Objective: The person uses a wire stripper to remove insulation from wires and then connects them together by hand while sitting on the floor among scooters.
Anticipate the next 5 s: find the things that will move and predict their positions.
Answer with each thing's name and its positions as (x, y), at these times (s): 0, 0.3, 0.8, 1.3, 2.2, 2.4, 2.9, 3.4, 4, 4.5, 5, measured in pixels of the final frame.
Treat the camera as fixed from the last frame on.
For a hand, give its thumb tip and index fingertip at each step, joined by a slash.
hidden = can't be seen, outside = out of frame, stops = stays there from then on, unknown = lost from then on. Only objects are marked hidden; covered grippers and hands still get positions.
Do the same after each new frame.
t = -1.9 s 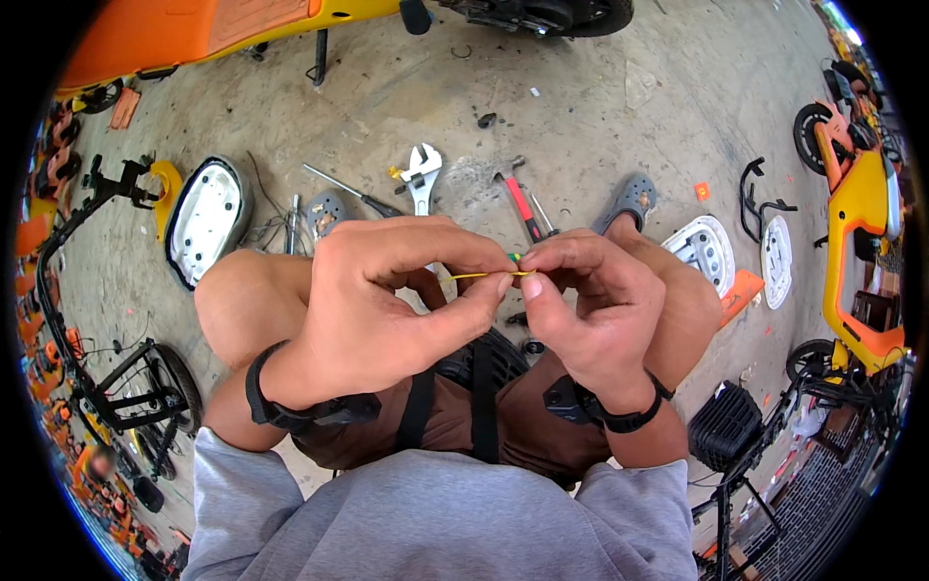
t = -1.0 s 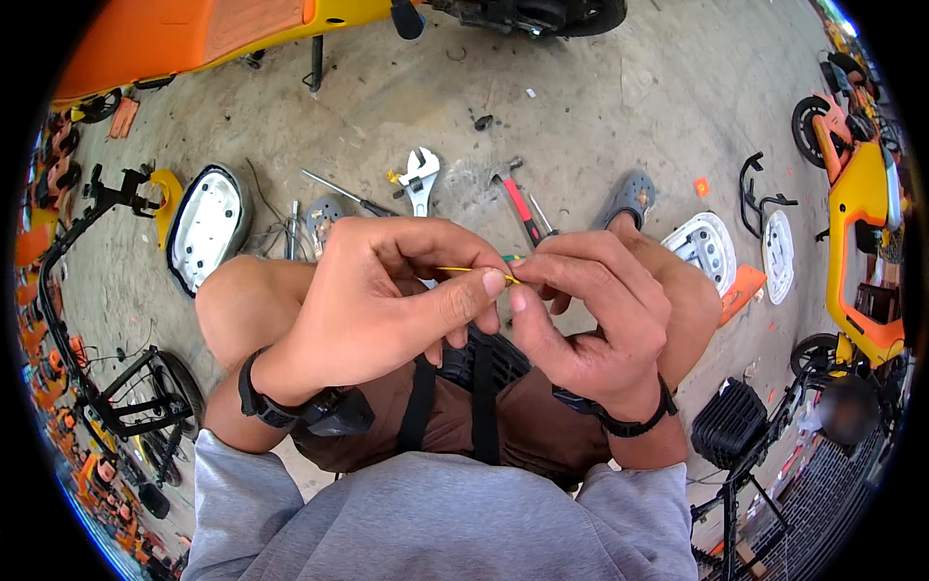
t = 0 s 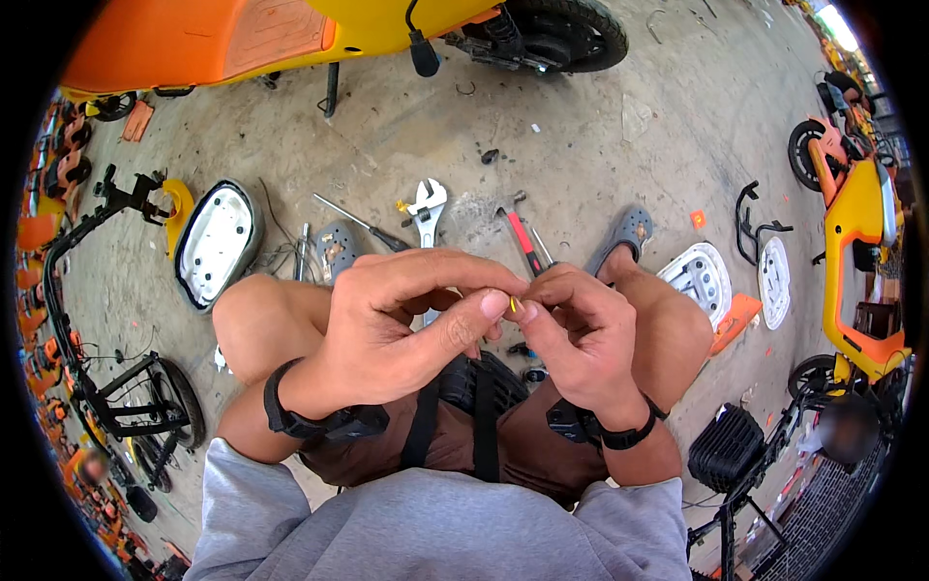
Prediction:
thin yellow wire: (512, 304) (512, 300) (524, 289) (523, 294) (495, 302) (501, 304) (495, 313) (492, 304) stops
left hand: (490, 300)/(512, 285) (487, 296)/(507, 281) (505, 302)/(507, 281) (505, 319)/(511, 300) (479, 319)/(493, 301) (479, 315)/(490, 295) (483, 318)/(485, 306) (466, 302)/(477, 295) (461, 302)/(476, 292) (456, 301)/(471, 292) (463, 300)/(480, 286)
right hand: (521, 308)/(522, 309) (516, 313)/(519, 313) (528, 299)/(533, 276) (539, 295)/(551, 279) (520, 302)/(525, 287) (521, 304)/(527, 293) (511, 306)/(520, 301) (506, 307)/(518, 297) (513, 320)/(510, 312) (515, 323)/(507, 308) (489, 322)/(491, 305)

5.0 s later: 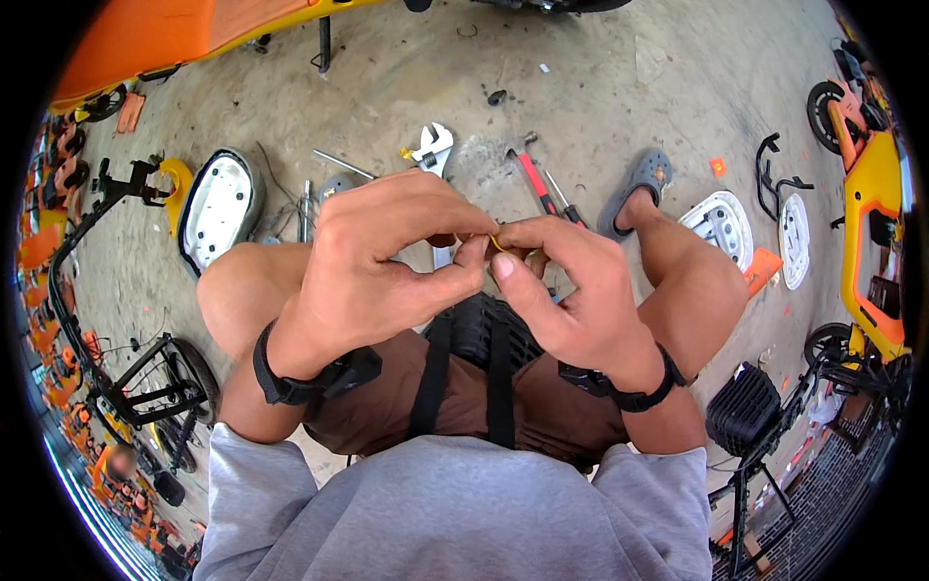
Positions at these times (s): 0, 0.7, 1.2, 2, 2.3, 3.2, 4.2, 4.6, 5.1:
left hand: (464, 242)/(483, 224) (479, 253)/(488, 231) (487, 255)/(490, 244) (497, 251)/(505, 246) (498, 249)/(502, 246) (487, 242)/(498, 238) (491, 230)/(506, 225) (492, 223)/(503, 217) (480, 235)/(491, 225)
right hand: (497, 267)/(498, 247) (532, 274)/(512, 249) (514, 267)/(515, 249) (521, 264)/(509, 278) (527, 257)/(507, 281) (521, 251)/(507, 280) (517, 249)/(509, 266) (502, 251)/(505, 255) (504, 261)/(508, 245)

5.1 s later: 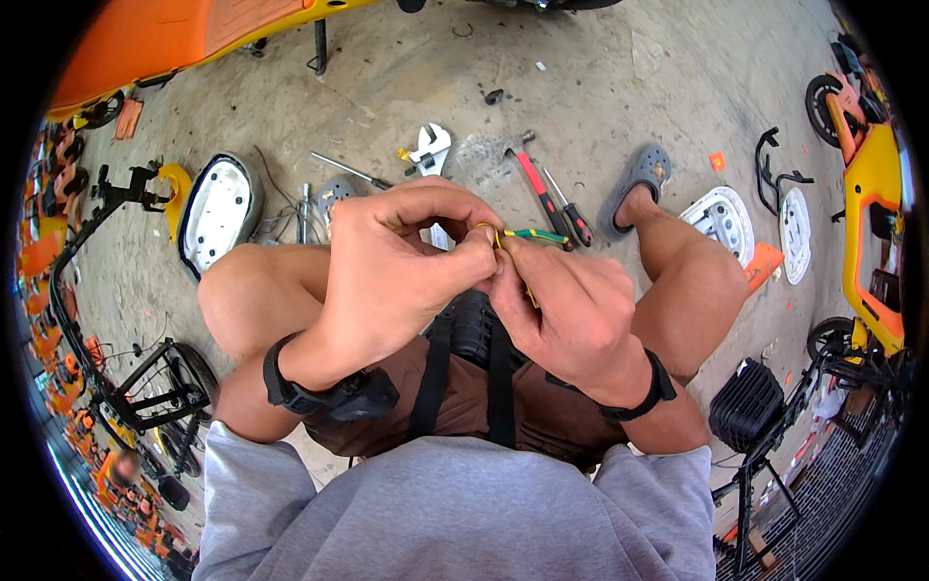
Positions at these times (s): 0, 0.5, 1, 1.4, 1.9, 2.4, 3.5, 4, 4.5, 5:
thin yellow wire: (495, 237) (493, 231) (504, 228) (496, 225) (513, 217) (507, 229) (525, 248) (524, 249) (519, 247) (527, 240)
left hand: (478, 235)/(488, 224) (468, 229)/(479, 216) (477, 234)/(480, 222) (481, 224)/(487, 215) (500, 231)/(514, 225) (492, 241)/(498, 220) (512, 262)/(511, 263) (511, 263)/(508, 274) (506, 267)/(497, 283) (513, 243)/(507, 297)
right hand: (502, 261)/(506, 245) (508, 259)/(514, 248) (522, 244)/(511, 254) (505, 252)/(513, 244) (535, 229)/(502, 257) (560, 233)/(580, 197) (533, 252)/(537, 230) (520, 260)/(531, 239) (530, 246)/(543, 233) (527, 251)/(520, 231)

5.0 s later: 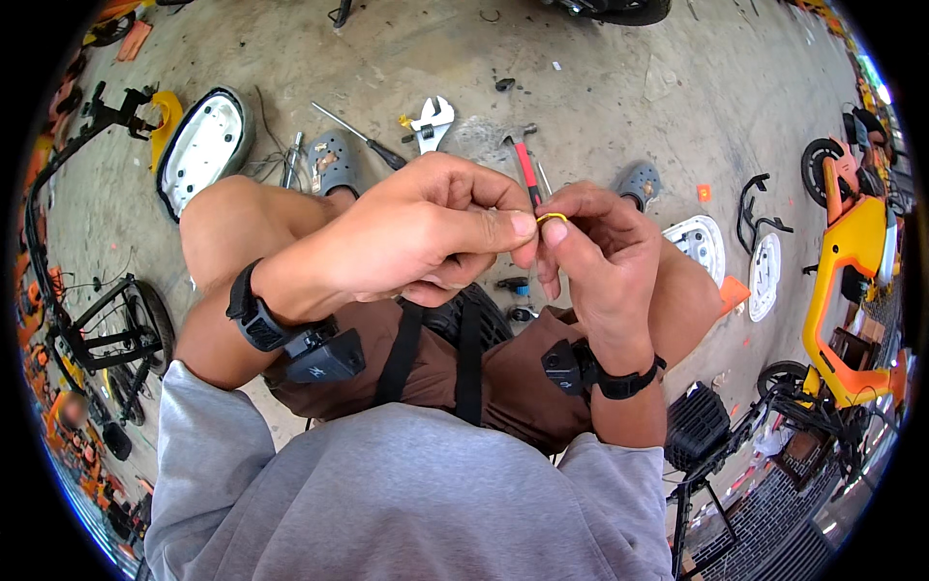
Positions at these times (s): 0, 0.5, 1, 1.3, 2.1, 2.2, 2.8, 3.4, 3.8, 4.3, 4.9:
left hand: (542, 215)/(523, 267) (544, 220)/(522, 270) (536, 227)/(522, 252) (534, 221)/(522, 257) (531, 230)/(522, 242) (532, 233)/(523, 245) (536, 234)/(523, 259) (530, 225)/(512, 259) (531, 205)/(508, 250) (523, 194)/(506, 240) (525, 202)/(508, 250)
right hand: (544, 228)/(538, 208) (538, 232)/(541, 219) (532, 224)/(540, 208) (534, 222)/(539, 208) (542, 227)/(536, 210) (540, 228)/(538, 213) (534, 232)/(538, 223) (536, 234)/(558, 224) (542, 220)/(562, 213) (537, 223)/(531, 192) (546, 205)/(547, 190)

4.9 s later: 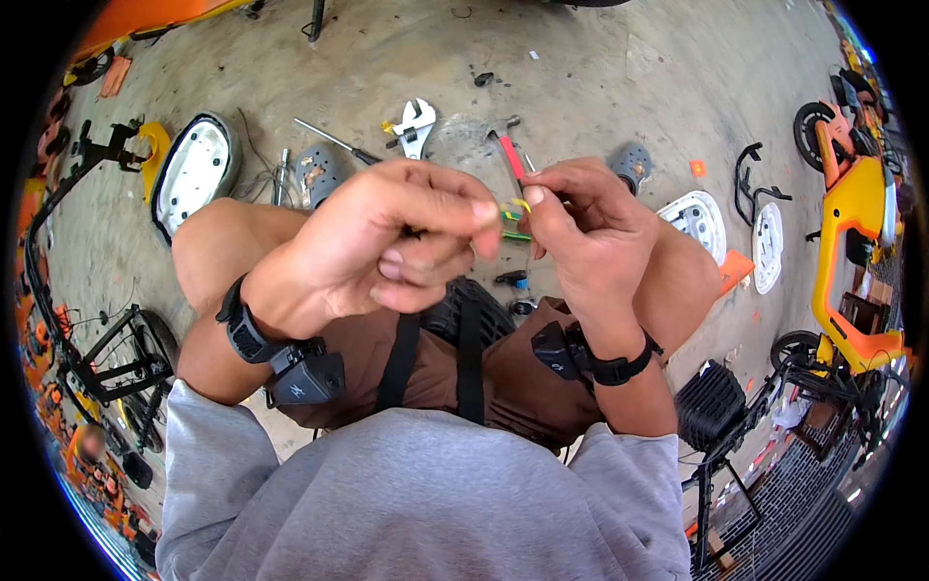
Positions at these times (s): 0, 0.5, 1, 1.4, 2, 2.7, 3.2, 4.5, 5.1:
thin yellow wire: (515, 203) (512, 200) (509, 203) (507, 191) (515, 212) (502, 197) (458, 198) hidden hidden
left hand: (493, 195)/(480, 246) (484, 187)/(474, 235) (493, 201)/(482, 246) (480, 179)/(471, 240) (493, 193)/(481, 253) (480, 185)/(479, 238) (450, 202)/(453, 180) (425, 191)/(431, 172) (459, 230)/(464, 199)
right hand: (522, 196)/(521, 181) (513, 210)/(502, 193) (501, 211)/(508, 197) (516, 214)/(512, 182) (515, 223)/(516, 141) (502, 220)/(504, 194) (471, 223)/(473, 208) (467, 214)/(477, 203) (476, 219)/(492, 207)

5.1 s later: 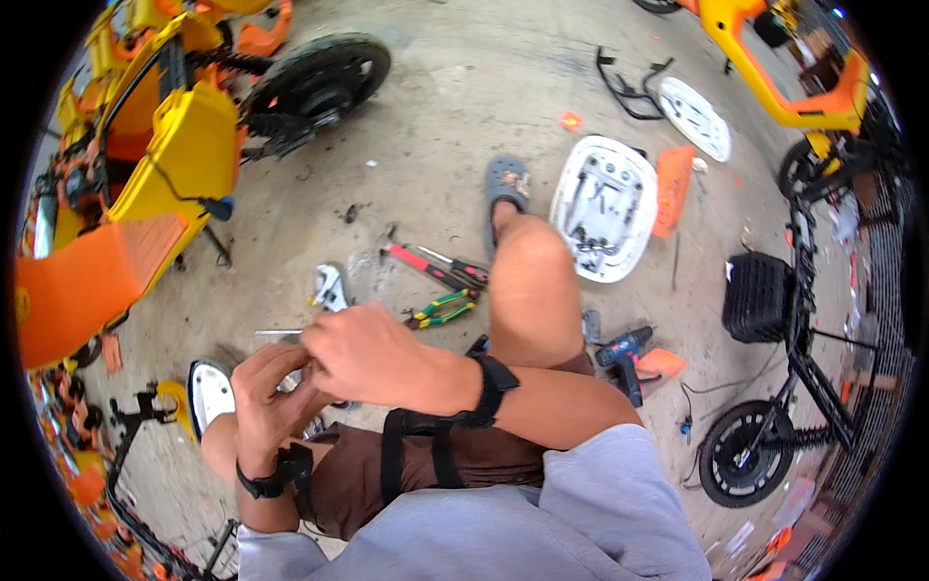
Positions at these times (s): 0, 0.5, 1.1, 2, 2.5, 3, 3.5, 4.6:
thin yellow wire: hidden hidden hidden hidden hidden hidden (301, 330) (286, 355)
blue cordless drill: (624, 357) (624, 357) (625, 355) (635, 379) (635, 379) (635, 379) hidden hidden
small clear plastic box: (591, 325) (591, 325) (591, 325) (582, 328) (608, 313) (608, 313) hidden hidden
left hand: (320, 376)/(303, 359) (322, 389)/(315, 379) (295, 351)/(297, 362) (318, 356)/(315, 354) (322, 364)/(321, 363) (307, 338)/(311, 335) (300, 349)/(304, 339) (288, 376)/(286, 363)
right hand: (320, 365)/(327, 350) (339, 379)/(349, 372) (631, 353)/(639, 339) (588, 331)/(594, 336) (564, 320)/(573, 314) (543, 341)/(550, 336) (563, 321)/(565, 316) (316, 370)/(288, 355)

